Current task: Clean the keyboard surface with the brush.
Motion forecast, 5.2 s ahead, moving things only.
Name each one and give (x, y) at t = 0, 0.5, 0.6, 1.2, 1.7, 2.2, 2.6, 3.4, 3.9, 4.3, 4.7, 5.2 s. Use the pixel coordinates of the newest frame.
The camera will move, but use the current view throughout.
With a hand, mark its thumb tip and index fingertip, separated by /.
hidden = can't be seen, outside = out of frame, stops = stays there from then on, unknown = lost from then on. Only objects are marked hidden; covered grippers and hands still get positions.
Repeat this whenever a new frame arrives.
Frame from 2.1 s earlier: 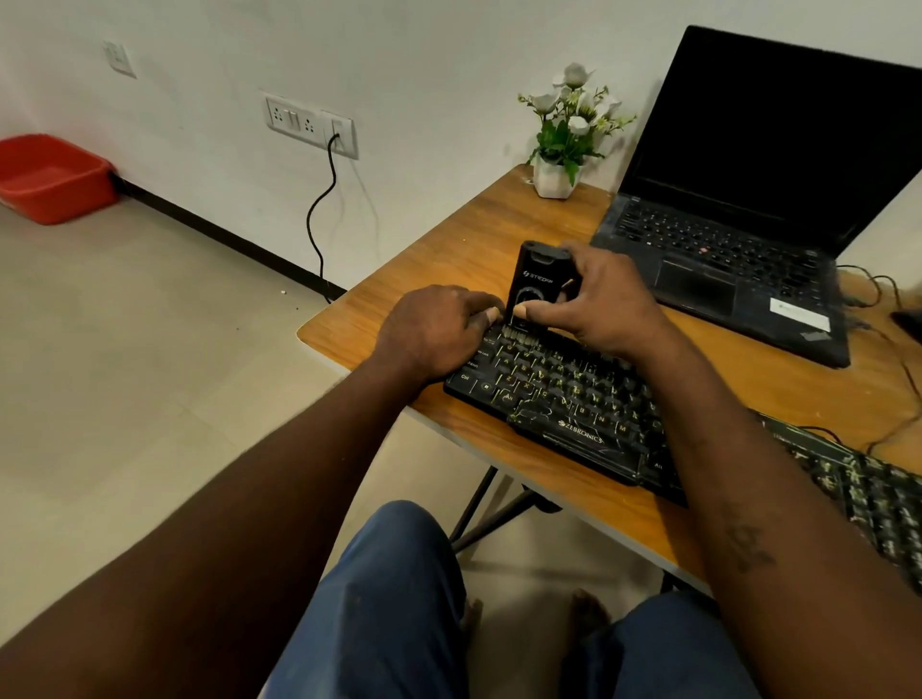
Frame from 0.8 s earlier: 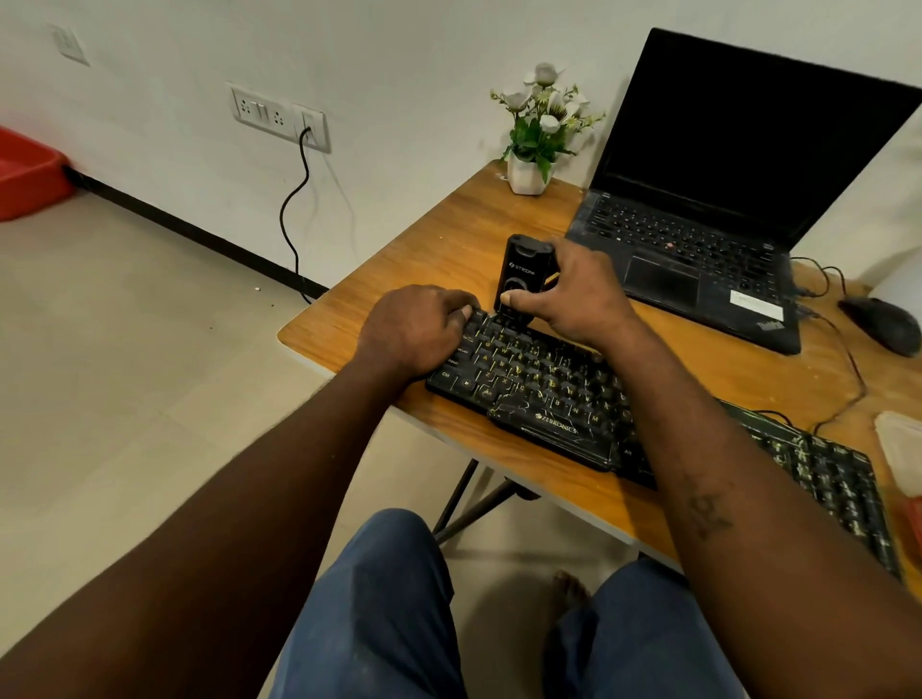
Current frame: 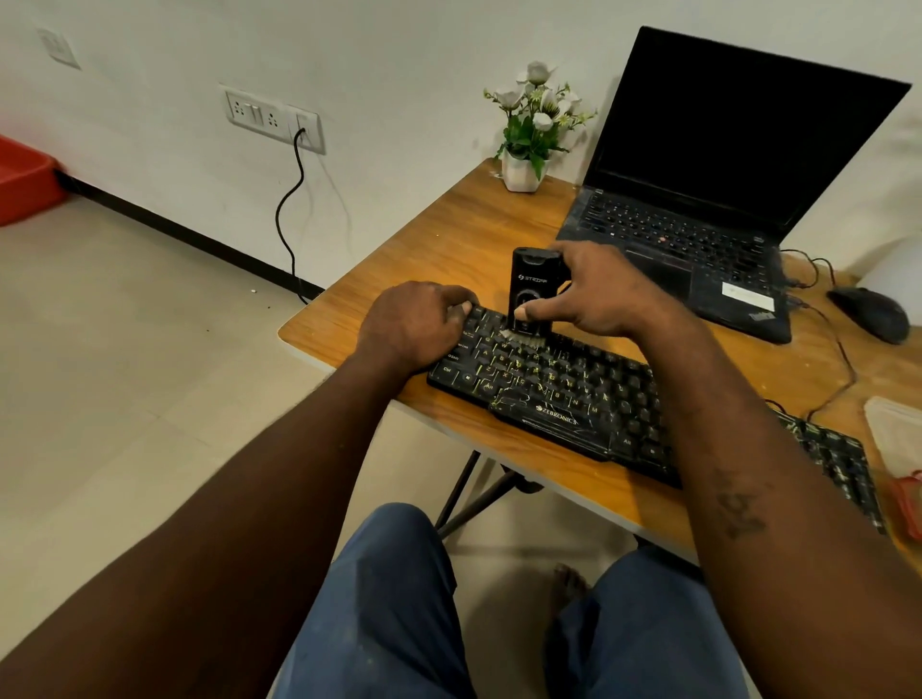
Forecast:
black keyboard cleaning brush: (534, 291) (535, 296) (534, 298) (496, 301) (472, 304) (471, 298) (439, 336) (479, 279) (508, 270) (517, 299) (495, 328) (520, 335)
left hand: (462, 299)/(471, 302) (465, 303)/(473, 293) (464, 307)/(473, 294) (460, 313)/(474, 306) (453, 319)/(466, 326) (440, 313)/(448, 314) (439, 309)/(438, 316) (443, 340)/(462, 299) (443, 333)/(463, 304) (460, 309)/(467, 304) (456, 311)/(468, 298) (456, 312)/(474, 300)
right hand: (519, 314)/(532, 267) (513, 329)/(543, 274) (513, 334)/(541, 276) (476, 333)/(498, 279) (459, 337)/(473, 283) (457, 329)/(471, 283) (435, 365)/(428, 309) (465, 307)/(478, 254) (488, 295)/(513, 243) (496, 326)/(516, 269) (484, 362)/(502, 318) (494, 361)/(522, 316)

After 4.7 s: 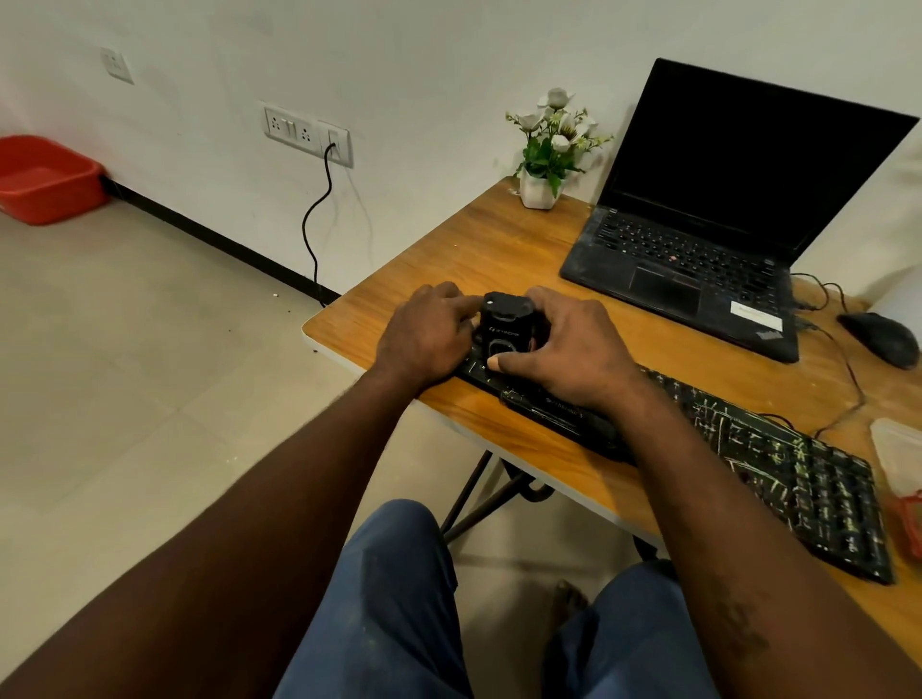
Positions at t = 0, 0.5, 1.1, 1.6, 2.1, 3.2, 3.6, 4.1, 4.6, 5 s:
black keyboard cleaning brush: (506, 330) (529, 337) (508, 341) (531, 353) (541, 356) (568, 383) (561, 385) (525, 362) (529, 350) (564, 339)
left hand: (469, 314)/(481, 303) (470, 316)/(487, 306) (470, 319)/(481, 317) (471, 313)/(492, 301) (503, 325)/(509, 304) (507, 310)/(507, 295) (507, 316)/(506, 296) stops
right hand: (494, 361)/(513, 321) (504, 360)/(531, 320) (491, 363)/(513, 313) (514, 378)/(534, 328) (516, 379)/(545, 331) (535, 404)/(570, 366) (530, 403)/(568, 367) (510, 388)/(527, 337) (513, 374)/(536, 325) (539, 361)/(564, 315)

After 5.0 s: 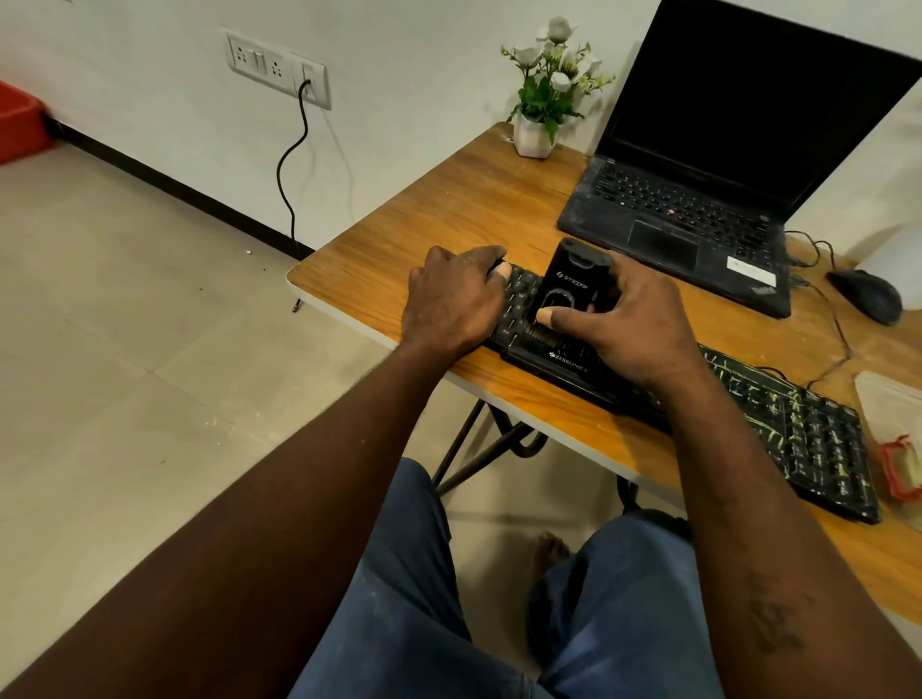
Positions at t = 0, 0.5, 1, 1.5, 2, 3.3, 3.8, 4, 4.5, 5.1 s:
black keyboard cleaning brush: (569, 287) (563, 271) (550, 256) (569, 242) (578, 238) (592, 276) (571, 253) (510, 245) (614, 300) (513, 252)
left hand: (501, 263)/(503, 240) (500, 271)/(502, 242) (494, 270)/(500, 242) (494, 267)/(503, 242) (494, 266)/(502, 239) (493, 265)/(501, 239) (492, 266)/(503, 239) (485, 272)/(501, 261) (481, 268)/(496, 240) (484, 265)/(499, 247)
right hand: (543, 310)/(570, 262) (534, 293)/(568, 250) (524, 281)/(555, 239) (542, 267)/(579, 227) (549, 260)/(589, 222) (569, 304)/(602, 271) (546, 282)/(579, 237) (492, 269)/(520, 234) (588, 328)/(624, 299) (493, 276)/(523, 241)

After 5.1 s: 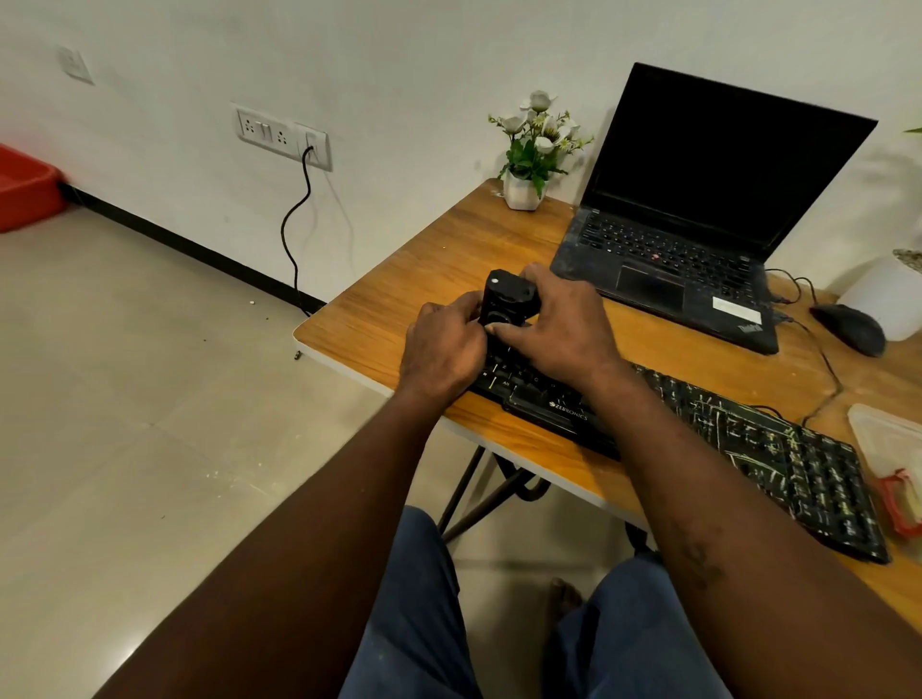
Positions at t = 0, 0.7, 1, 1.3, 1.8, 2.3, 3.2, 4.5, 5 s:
black keyboard cleaning brush: (507, 304) (556, 332) (506, 310) (606, 354) (515, 321) (634, 380) (634, 375) (529, 350) (644, 394)
left hand: (481, 318)/(494, 299) (480, 315)/(490, 291) (476, 310)/(482, 285) (479, 312)/(483, 284) (481, 312)/(475, 276) (484, 318)/(483, 280) (478, 325)/(489, 289) (477, 329)/(492, 296) (489, 326)/(496, 306)
right hand: (490, 328)/(517, 294) (537, 357)/(565, 332) (490, 333)/(516, 310) (582, 378)/(613, 351) (494, 344)/(524, 318) (602, 401)/(642, 375) (604, 396)/(643, 367) (504, 372)/(541, 348) (608, 416)/(649, 387)

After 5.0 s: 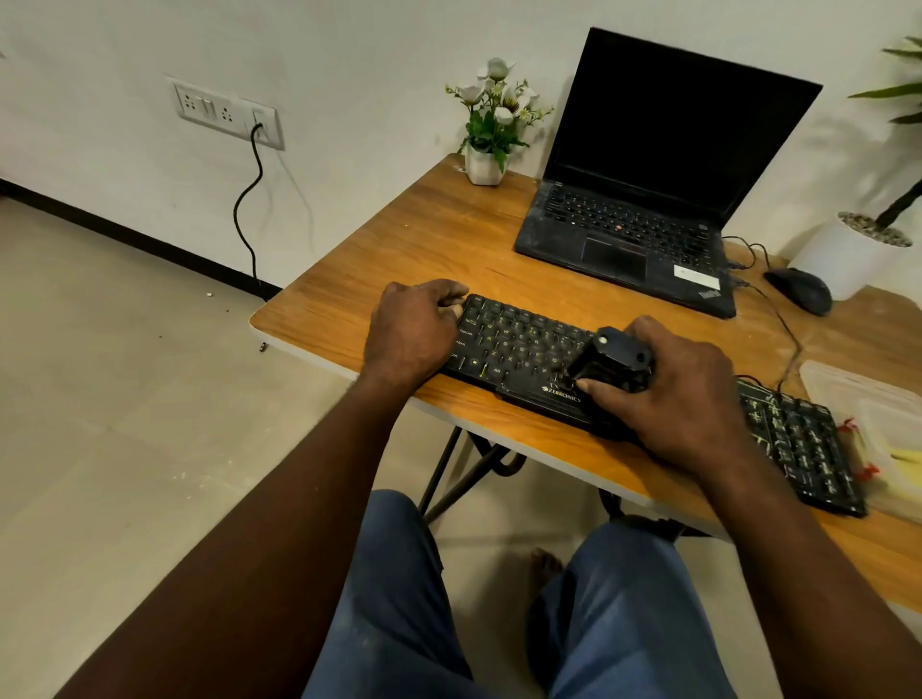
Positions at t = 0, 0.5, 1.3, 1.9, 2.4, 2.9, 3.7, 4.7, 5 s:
black keyboard cleaning brush: (611, 360) (505, 335) (560, 354) (576, 283) (575, 275) (554, 269) (534, 269) (618, 290) (549, 270)
left hand: (456, 302)/(462, 282) (454, 308)/(464, 290) (455, 308)/(461, 294) (493, 310)/(467, 290) stops
right hand: (577, 384)/(616, 354) (483, 366)/(518, 328) (529, 380)/(567, 351) (555, 314)/(580, 259) (558, 307)/(570, 265) (540, 304)/(551, 255) (522, 302)/(533, 256) (606, 313)/(611, 278) (538, 293)/(548, 257)

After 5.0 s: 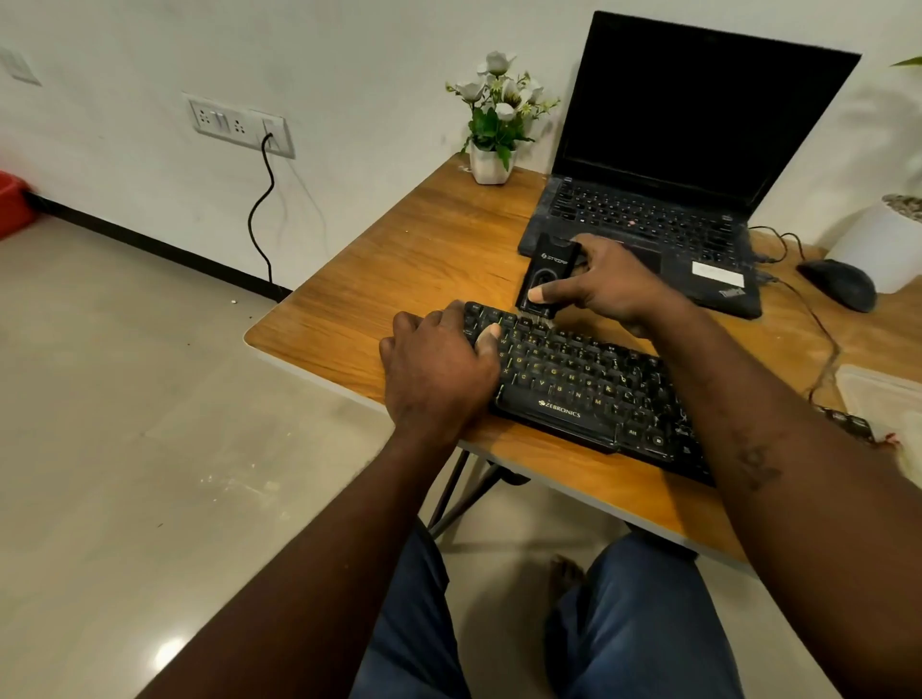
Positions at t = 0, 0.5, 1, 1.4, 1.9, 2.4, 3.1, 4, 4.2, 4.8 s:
black keyboard cleaning brush: (547, 275) (527, 270) (683, 309) (575, 296) (658, 323) (541, 318) (609, 346) (641, 359) (564, 340) (630, 370)
left hand: (488, 322)/(453, 297) (491, 325)/(455, 305) (496, 323)/(460, 305) (502, 311)/(475, 295) stops
right hand: (536, 301)/(547, 260) (512, 295)/(528, 259) (666, 335)/(679, 299) (559, 319)/(585, 267) (639, 351)/(658, 288) (525, 349)/(548, 294) (585, 368)/(623, 319) (601, 378)/(649, 335) (532, 359)/(573, 311) (594, 388)/(640, 345)

